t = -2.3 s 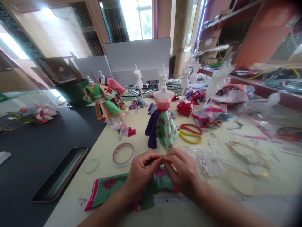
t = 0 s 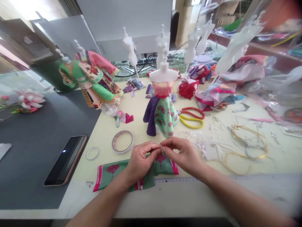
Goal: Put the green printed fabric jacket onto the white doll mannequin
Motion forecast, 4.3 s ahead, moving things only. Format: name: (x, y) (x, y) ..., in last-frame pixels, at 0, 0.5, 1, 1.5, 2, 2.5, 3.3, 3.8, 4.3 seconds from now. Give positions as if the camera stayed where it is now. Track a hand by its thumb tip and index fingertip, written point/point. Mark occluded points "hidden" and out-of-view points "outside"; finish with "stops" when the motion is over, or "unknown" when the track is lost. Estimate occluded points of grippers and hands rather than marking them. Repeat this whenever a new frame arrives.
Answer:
left hand: (162, 149)/(165, 149) (162, 149)/(165, 150) (163, 149)/(165, 152) (162, 149)/(163, 153) (163, 149)/(164, 154) (160, 144)/(161, 150) (163, 147)/(163, 154) (164, 149)/(163, 157) (164, 150)/(163, 158)
right hand: (163, 148)/(159, 148) (162, 148)/(160, 148) (163, 148)/(160, 148) (163, 148)/(161, 149) (162, 148)/(162, 149) (166, 146)/(161, 147) (165, 149)/(164, 155) (166, 152)/(168, 156) (166, 153)/(167, 156)

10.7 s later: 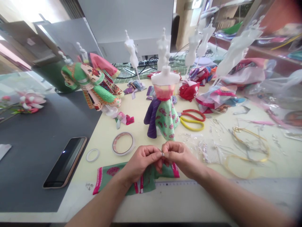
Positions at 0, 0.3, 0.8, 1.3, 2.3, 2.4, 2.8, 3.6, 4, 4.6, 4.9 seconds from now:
small piece of white double-sided tape: (162, 154) (163, 153) (162, 154) (162, 154) (161, 152) (161, 152) (160, 152) (157, 149) (152, 145) (154, 158) (157, 158)
left hand: (164, 152)/(162, 162) (164, 152)/(163, 162) (164, 152)/(162, 162) (165, 153)/(163, 161) (162, 151)/(164, 159) (161, 150)/(163, 158) (160, 150)/(162, 156) (157, 149)/(159, 151) (153, 144)/(155, 147) (155, 160)/(157, 159) (151, 162)/(156, 159)
right hand: (162, 155)/(166, 157) (162, 154)/(166, 156) (162, 154)/(166, 156) (162, 156)/(167, 158) (164, 152)/(166, 153) (164, 152)/(166, 154) (164, 152)/(166, 154) (168, 149)/(169, 152) (167, 204)/(177, 211) (177, 178)/(169, 179) (169, 166)/(165, 169)

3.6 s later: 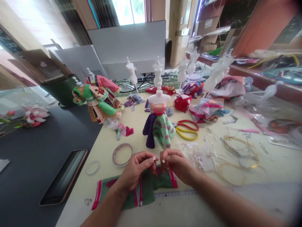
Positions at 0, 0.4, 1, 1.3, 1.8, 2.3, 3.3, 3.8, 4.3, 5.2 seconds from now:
small piece of white double-sided tape: (154, 158) (150, 154) (152, 166) (154, 165) (158, 165) (162, 164) (154, 98) stops
left hand: (155, 158)/(157, 160) (151, 153)/(153, 156) (152, 167)/(154, 166) (149, 169)/(153, 166) (159, 172)/(162, 166) (160, 168)/(162, 162) (150, 99)/(153, 91) (150, 98)/(154, 92) stops
right hand: (165, 158)/(165, 161) (166, 212)/(175, 220) (172, 183)/(165, 183) (164, 172)/(160, 174) (166, 168)/(166, 176) (166, 163)/(168, 173) (167, 98)/(165, 101) (162, 98)/(161, 102) (163, 98)/(162, 102) (161, 97)/(161, 102)

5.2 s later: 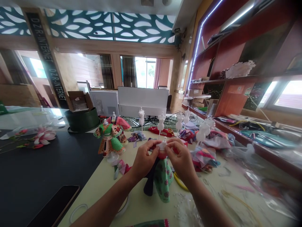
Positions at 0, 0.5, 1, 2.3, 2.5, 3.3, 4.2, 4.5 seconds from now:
left hand: (159, 147)/(163, 142) (159, 147)/(163, 143) (159, 147)/(162, 143) (163, 147)/(162, 144) (163, 147)/(163, 144) (163, 146)/(162, 144) (166, 147)/(164, 142) (168, 148)/(166, 143)
right hand: (166, 146)/(166, 151) (166, 147)/(166, 152) (165, 146)/(166, 151) (164, 147)/(165, 151) (164, 147)/(166, 151) (165, 148)/(166, 146) (199, 171)/(197, 164) (222, 191)/(219, 185)

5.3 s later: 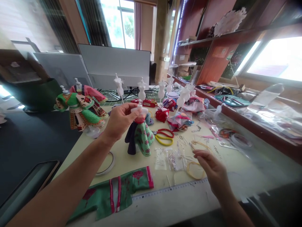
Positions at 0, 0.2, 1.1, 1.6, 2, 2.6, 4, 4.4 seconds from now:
left hand: (143, 108)/(142, 106) (143, 108)/(143, 106) (138, 107)/(136, 102) (165, 159)/(169, 160) (172, 163)/(174, 165) (173, 162)/(172, 165) (173, 166)/(172, 167) (173, 165)/(172, 167)
right hand: (198, 156)/(196, 156) (197, 159)/(195, 159) (197, 159)/(194, 159) (188, 162)/(185, 164) (182, 167)/(179, 169) (182, 167)/(179, 169) (181, 173)/(179, 178) (181, 174)/(180, 179)

